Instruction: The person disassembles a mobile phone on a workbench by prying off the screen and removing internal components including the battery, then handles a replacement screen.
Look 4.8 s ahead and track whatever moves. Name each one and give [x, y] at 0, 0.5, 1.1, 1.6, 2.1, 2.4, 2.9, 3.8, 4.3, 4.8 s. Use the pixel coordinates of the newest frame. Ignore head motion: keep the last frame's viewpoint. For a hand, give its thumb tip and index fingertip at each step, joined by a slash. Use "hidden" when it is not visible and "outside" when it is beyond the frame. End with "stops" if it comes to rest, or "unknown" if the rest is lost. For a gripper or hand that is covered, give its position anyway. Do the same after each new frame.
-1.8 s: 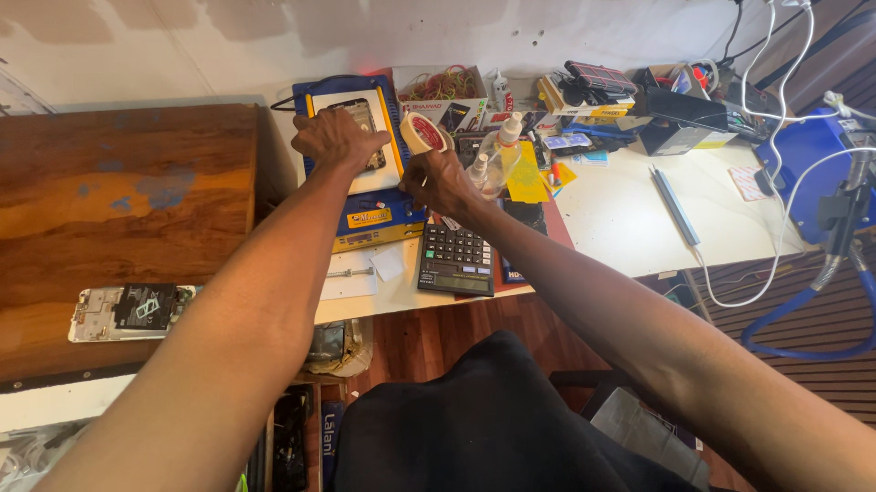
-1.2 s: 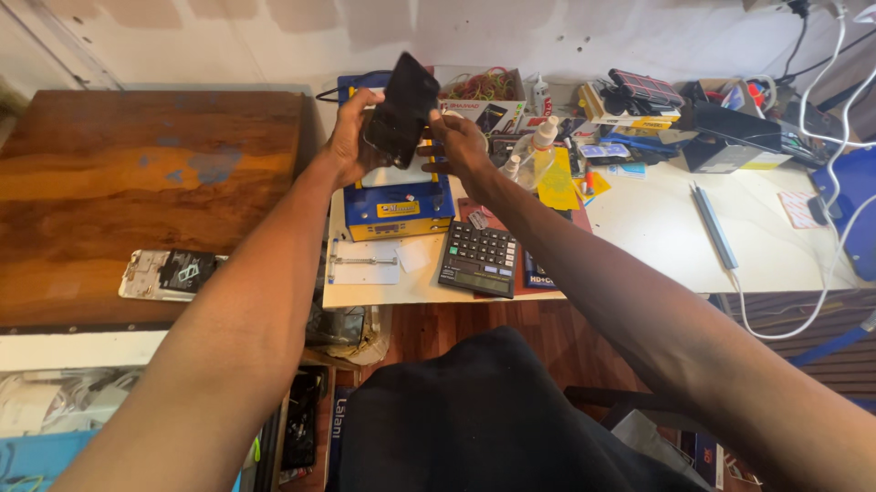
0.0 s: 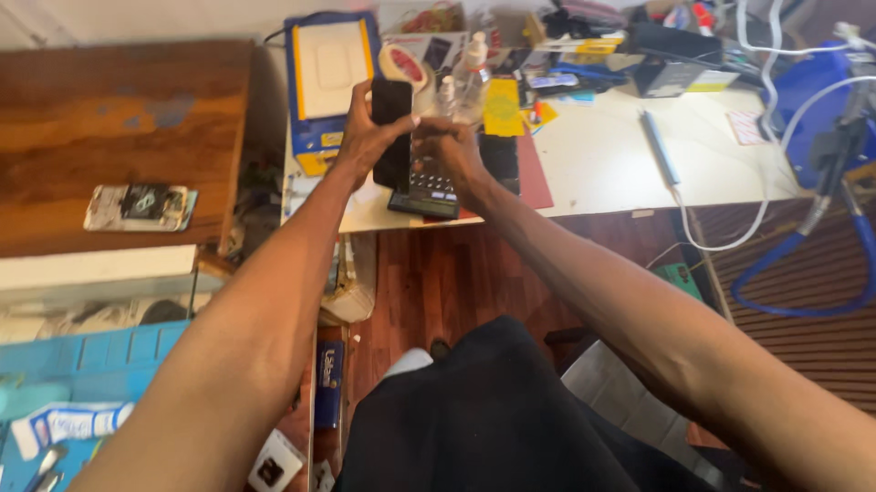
black phone with cracked screen: [391, 133] [489, 164] [585, 104] [620, 55] [606, 62] [595, 52] [346, 177] outside outside outside
thin black Super X plastic sheet: hidden hidden hidden [668, 32] [659, 35] outside [310, 22] outside outside outside
left hand: [414, 124]/[380, 86] [517, 155]/[499, 99] [615, 94]/[604, 52] [651, 41]/[632, 5] [647, 46]/[610, 1] [636, 32]/outside [342, 138]/[313, 111] outside outside outside
right hand: [422, 146]/[411, 126] [514, 166]/[506, 153] [633, 102]/[630, 94] [664, 51]/[671, 19] [683, 46]/[685, 43] outside [332, 64]/[341, 48] outside outside outside

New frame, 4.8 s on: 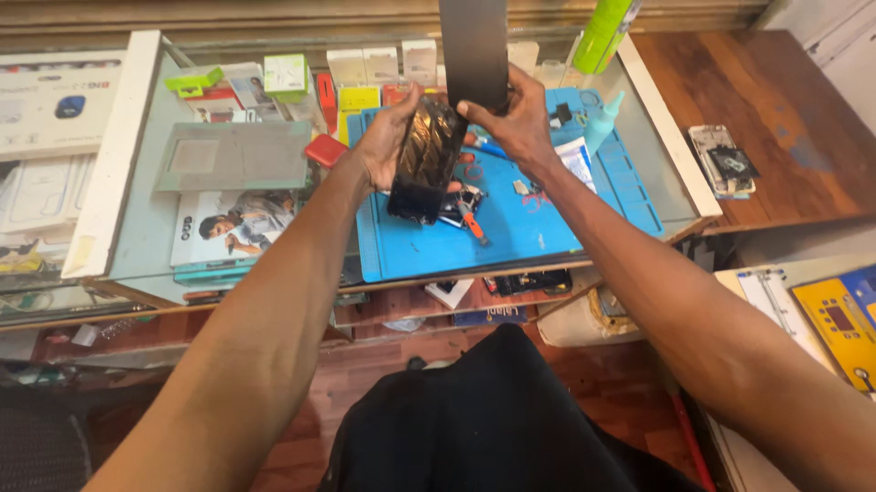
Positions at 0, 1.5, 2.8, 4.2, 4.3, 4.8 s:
black phone with cracked screen: [426, 161] [427, 150] [433, 150] [440, 142] [441, 142] [435, 148]
thin black Super X plastic sheet: [474, 48] [472, 62] [474, 49] [488, 30] [486, 39] [478, 107]
left hand: [411, 81]/[463, 113] [425, 71]/[469, 109] [427, 69]/[471, 112] [447, 69]/[479, 104] [447, 68]/[480, 103] [444, 62]/[469, 88]
right hand: [460, 107]/[469, 75] [467, 106]/[476, 102] [472, 109]/[482, 100] [477, 90]/[494, 83] [475, 86]/[499, 76] [472, 82]/[479, 71]

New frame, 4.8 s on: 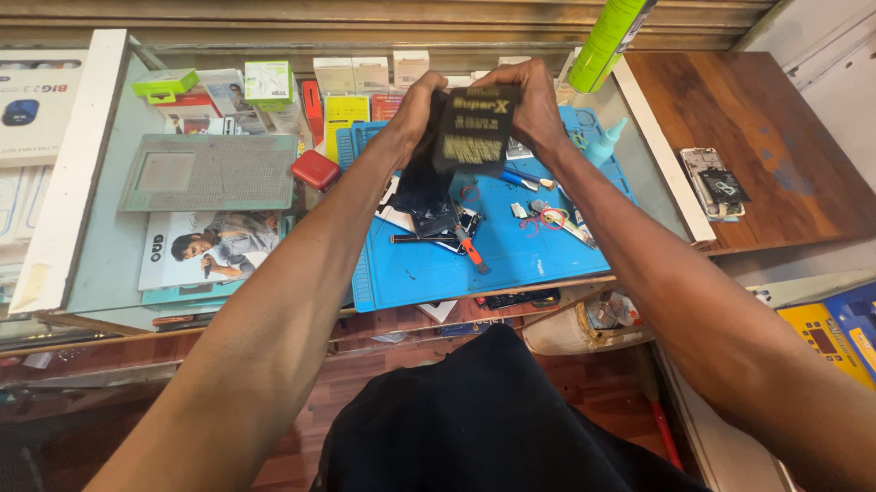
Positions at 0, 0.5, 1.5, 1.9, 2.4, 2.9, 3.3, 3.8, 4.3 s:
black phone with cracked screen: [428, 164] [433, 148] [428, 153] [436, 148] [437, 155] [437, 177] [449, 167] [463, 157] [481, 133]
thin black Super X plastic sheet: [475, 126] [482, 79] [437, 124] [427, 100] [480, 76] [453, 160] [460, 145] [456, 128] [472, 107]
left hand: [440, 78]/[465, 105] [439, 62]/[465, 89] [432, 70]/[442, 82] [441, 79]/[448, 84] [446, 95]/[444, 118] [460, 103]/[455, 119] [466, 92]/[459, 112] [478, 101]/[467, 89] [511, 100]/[476, 63]
right hand: [470, 101]/[477, 90] [463, 100]/[468, 87] [469, 92]/[457, 76] [463, 94]/[470, 102] [471, 114]/[488, 105] [480, 121]/[485, 110] [492, 107]/[498, 99] [497, 104]/[501, 90] [511, 70]/[523, 61]

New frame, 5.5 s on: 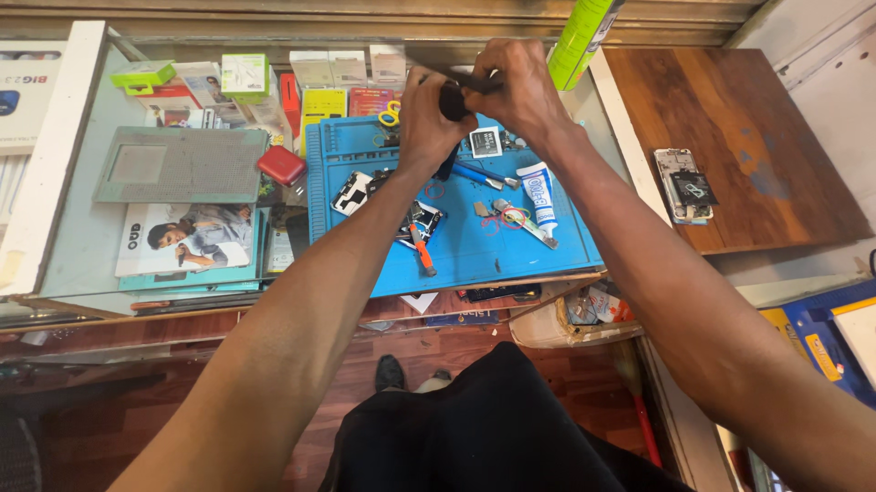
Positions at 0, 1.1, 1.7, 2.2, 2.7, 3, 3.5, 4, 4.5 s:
thin black Super X plastic sheet: [452, 71] [423, 103] [463, 22] [465, 26] [462, 25] [461, 25] [464, 24] [466, 33] [469, 34]
left hand: [470, 116]/[457, 96] [468, 113]/[456, 94] [480, 114]/[438, 76] [473, 120]/[449, 83] [473, 122]/[459, 88] stops

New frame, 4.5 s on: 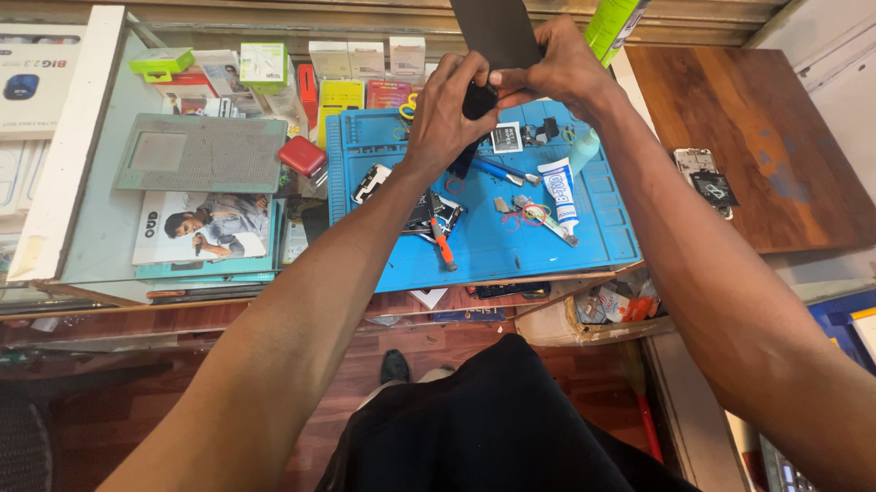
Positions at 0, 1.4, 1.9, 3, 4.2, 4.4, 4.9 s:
black phone with cracked screen: [474, 116] [451, 112] [448, 96] [431, 90] stops
thin black Super X plastic sheet: [494, 22] [547, 28] [533, 36] [541, 47] [549, 50] [548, 52] [533, 47]
left hand: [495, 111]/[479, 81] [472, 92]/[458, 59] [407, 28]/[456, 38] [347, 34]/[429, 30] [345, 38]/[418, 14] [347, 36]/[419, 15] [353, 25]/[420, 12]
right hand: [497, 81]/[499, 69] [501, 68]/[509, 68] [482, 74]/[487, 67] [511, 66]/[500, 66] [479, 94]/[489, 85] [478, 95]/[489, 84] [474, 96]/[499, 75]

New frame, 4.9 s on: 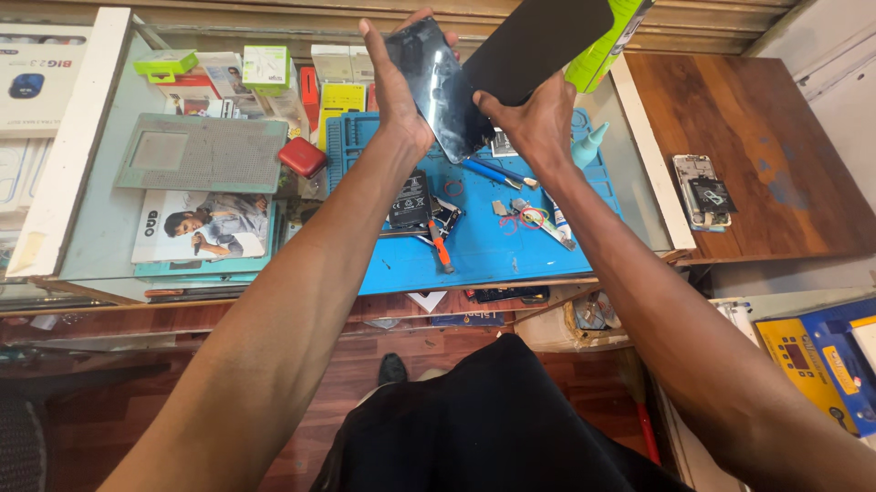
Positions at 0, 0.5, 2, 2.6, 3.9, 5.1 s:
black phone with cracked screen: [437, 90] [440, 101] [429, 104] [434, 107] [399, 172] [463, 204]
thin black Super X plastic sheet: [538, 45] [536, 48] [539, 56] [536, 62] [578, 147] [602, 121]
left hand: [361, 23]/[426, 11] [362, 44]/[424, 28] [356, 47]/[419, 25] [364, 46]/[426, 31] [323, 130]/[397, 122] [426, 122]/[484, 150]
right hand: [479, 94]/[504, 73] [478, 108]/[489, 95] [470, 112]/[480, 124] [472, 115]/[487, 107] [544, 159]/[544, 151] [565, 232]/[563, 216]

